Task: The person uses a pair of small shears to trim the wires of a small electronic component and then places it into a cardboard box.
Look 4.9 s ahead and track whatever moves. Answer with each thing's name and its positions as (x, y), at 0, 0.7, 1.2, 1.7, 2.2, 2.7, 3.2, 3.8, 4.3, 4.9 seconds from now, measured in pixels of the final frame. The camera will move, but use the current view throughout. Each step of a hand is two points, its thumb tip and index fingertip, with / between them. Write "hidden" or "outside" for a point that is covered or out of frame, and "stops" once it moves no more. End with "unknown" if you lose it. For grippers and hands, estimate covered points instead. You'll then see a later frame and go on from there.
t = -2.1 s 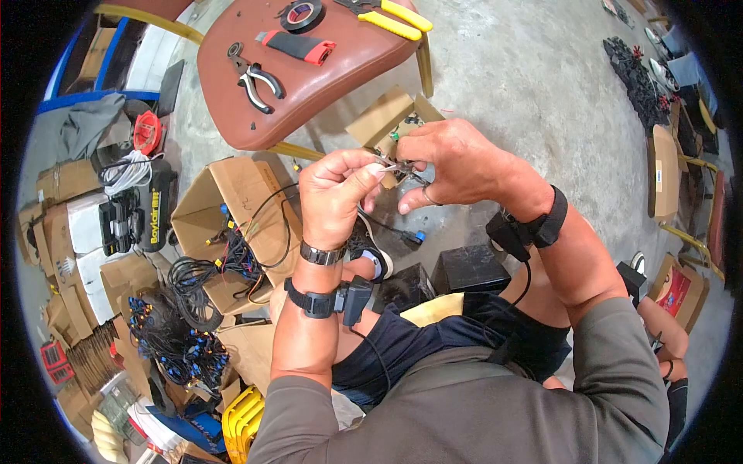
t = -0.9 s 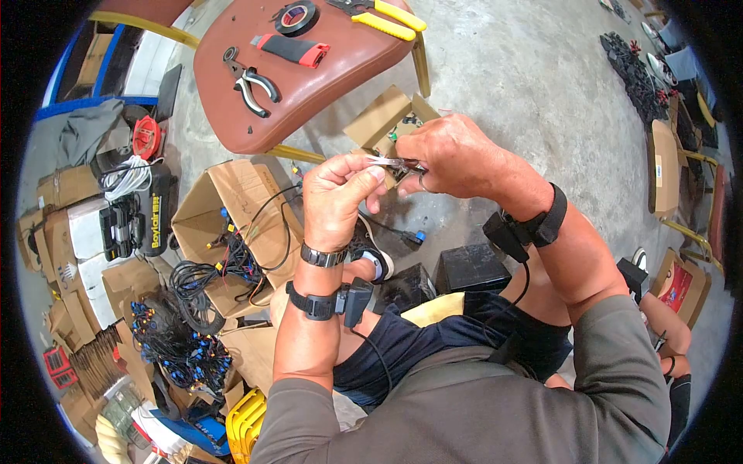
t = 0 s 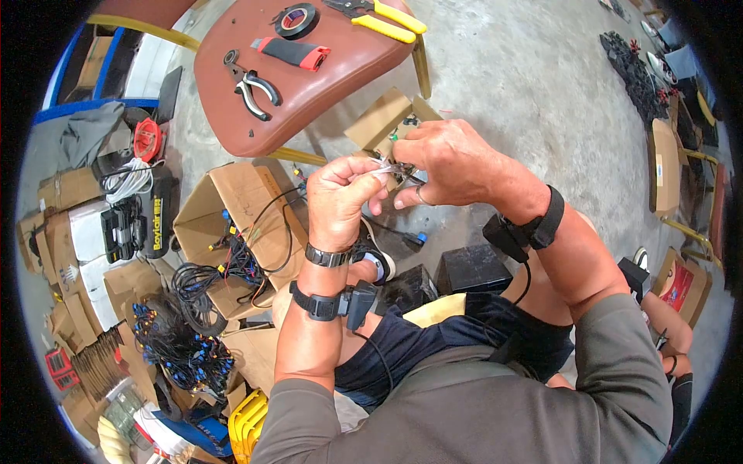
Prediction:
small metal shears: (401, 172) (399, 174) (398, 171) (413, 161) (408, 164) (405, 159) (402, 158) stops
left hand: (378, 174)/(381, 169) (377, 175)/(376, 170) (377, 174)/(376, 169) (379, 165)/(382, 160) (373, 159)/(380, 153) (369, 158)/(378, 153) (369, 159)/(378, 154) (371, 159)/(381, 152) (373, 157)/(382, 155) (378, 160)/(383, 157)
right hand: (407, 196)/(414, 165) (410, 194)/(416, 166) (414, 187)/(418, 165) (411, 183)/(425, 156) (411, 187)/(424, 159) (415, 183)/(424, 157) (417, 175)/(424, 155) (422, 162)/(423, 147) (422, 151)/(426, 147) (422, 152)/(426, 149)

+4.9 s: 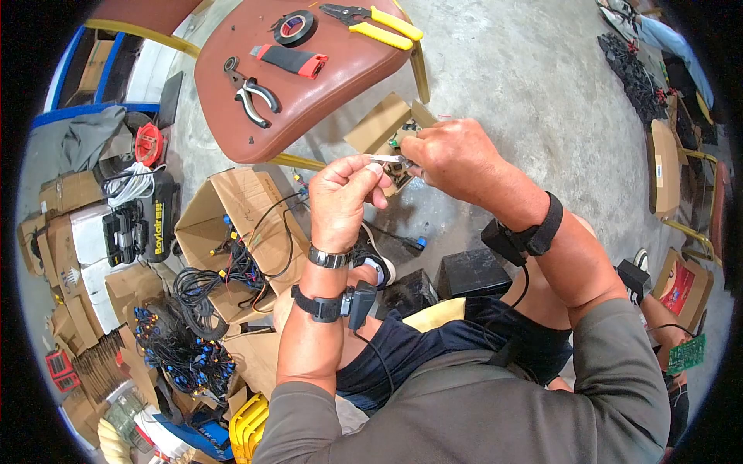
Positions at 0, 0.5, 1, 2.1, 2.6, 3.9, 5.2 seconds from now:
small metal shears: (397, 160) (394, 165) (396, 167) (395, 171) (396, 170) (395, 168) (412, 171)
left hand: (375, 167)/(380, 164) (372, 167)/(376, 162) (376, 165)/(380, 161) (372, 166)/(376, 162) (375, 167)/(380, 165) (377, 167)/(381, 167) (392, 167)/(396, 163)
right hand: (419, 159)/(423, 156) (409, 181)/(418, 162) (408, 183)/(420, 161) (401, 193)/(416, 165) (403, 193)/(416, 165) (405, 192)/(419, 166) (413, 198)/(430, 172)

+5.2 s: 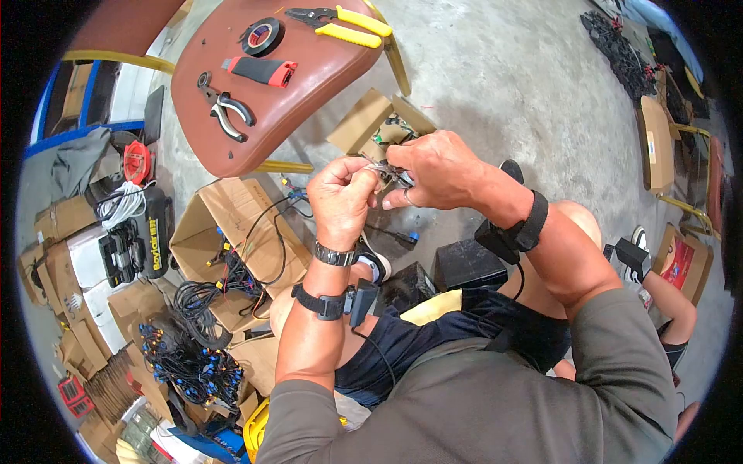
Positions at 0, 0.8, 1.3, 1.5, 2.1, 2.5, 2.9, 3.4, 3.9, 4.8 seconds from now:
left hand: (371, 170)/(374, 166) (366, 170)/(370, 168) (365, 170)/(368, 168) (365, 171)/(368, 167) (360, 164)/(362, 158) (363, 164)/(366, 158) (362, 167)/(367, 161) (362, 165)/(363, 160) (359, 165)/(360, 160) (362, 169)/(364, 166)
right hand: (394, 199)/(410, 171) (393, 196)/(406, 171) (392, 199)/(405, 171) (393, 195)/(406, 171) (390, 191)/(406, 163) (391, 190)/(403, 162) (395, 189)/(406, 165) (395, 184)/(407, 163) (393, 185)/(405, 164) (391, 191)/(401, 167)

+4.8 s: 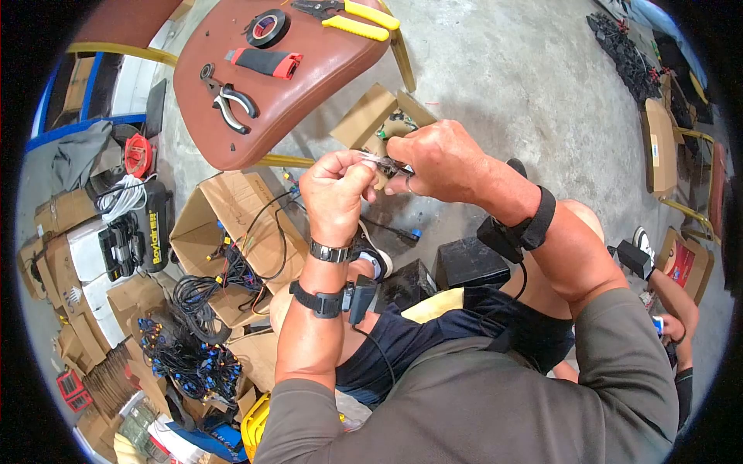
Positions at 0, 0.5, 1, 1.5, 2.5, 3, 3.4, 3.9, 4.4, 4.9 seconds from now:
small metal shears: (388, 162) (390, 167) (388, 165) (399, 158) (387, 177) (390, 175) (391, 187) (395, 196) (396, 194) (383, 177)
left hand: (368, 164)/(369, 160) (371, 166)/(372, 162) (368, 166)/(370, 162) (363, 161)/(369, 165) (371, 168)/(364, 138) (366, 166)/(367, 150) (382, 174)/(388, 173) (384, 181)/(386, 184) (382, 182)/(382, 186) (369, 167)/(370, 163)
right hand: (396, 187)/(407, 162) (398, 185)/(408, 162) (397, 189)/(408, 164) (404, 179)/(414, 152) (386, 209)/(386, 164) (380, 206)/(377, 134) (389, 215)/(377, 155) (396, 226)/(372, 169) (404, 228)/(369, 165) (394, 199)/(372, 152)

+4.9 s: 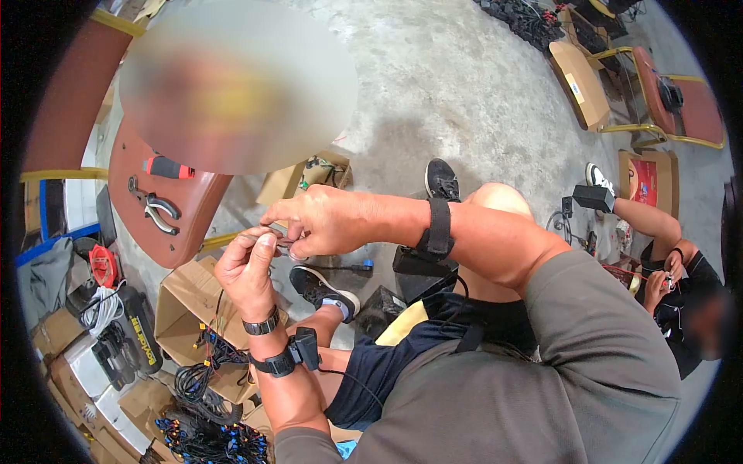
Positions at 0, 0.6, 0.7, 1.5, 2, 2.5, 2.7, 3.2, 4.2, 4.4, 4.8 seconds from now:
small metal shears: (284, 240) (285, 226) (286, 224) (285, 219) (274, 222) (270, 225) (272, 224) (273, 222) (279, 220) stops
left hand: (268, 236)/(269, 232) (268, 220)/(267, 216) (272, 219)/(270, 214) (262, 207)/(251, 196) (249, 210)/(240, 194) (247, 211)/(232, 194) (246, 211)/(233, 196) (245, 210)/(230, 194) (249, 210)/(235, 193) stops
right hand: (299, 255)/(269, 221) (296, 236)/(274, 210) (299, 233)/(275, 207) (294, 237)/(287, 212) (285, 240)/(280, 219) (284, 248)/(284, 224) (285, 249)/(286, 223) (284, 248)/(281, 219) (294, 243)/(284, 209) stops

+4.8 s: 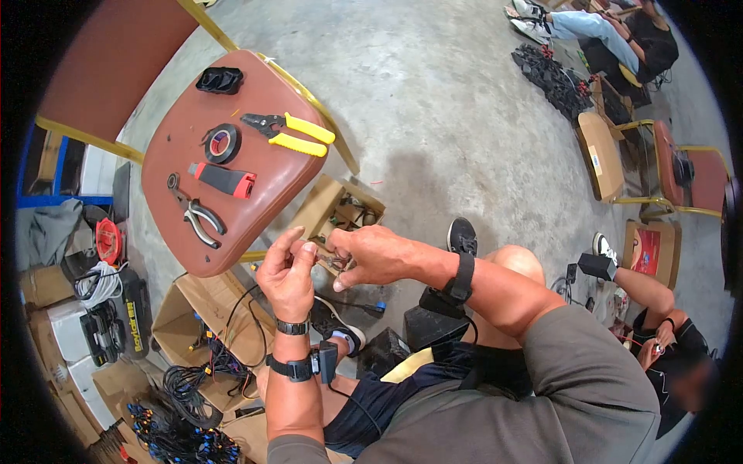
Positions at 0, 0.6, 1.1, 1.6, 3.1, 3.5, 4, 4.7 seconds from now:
small metal shears: (331, 261) (334, 258) (336, 256) (338, 254) (337, 256) (339, 256) (338, 257) (315, 278)
left hand: (310, 247)/(299, 227) (311, 246)/(300, 228) (316, 246)/(300, 225) (326, 249)/(322, 239) (324, 247)/(319, 239) (326, 247)/(321, 239) (325, 250)/(320, 243) (297, 267)/(296, 261)
right hand: (343, 286)/(339, 251) (345, 286)/(337, 249) (345, 285)/(338, 248) (343, 284)/(338, 247) (343, 282)/(339, 247) (344, 282)/(339, 246) (341, 280)/(338, 246) (321, 301)/(313, 268)

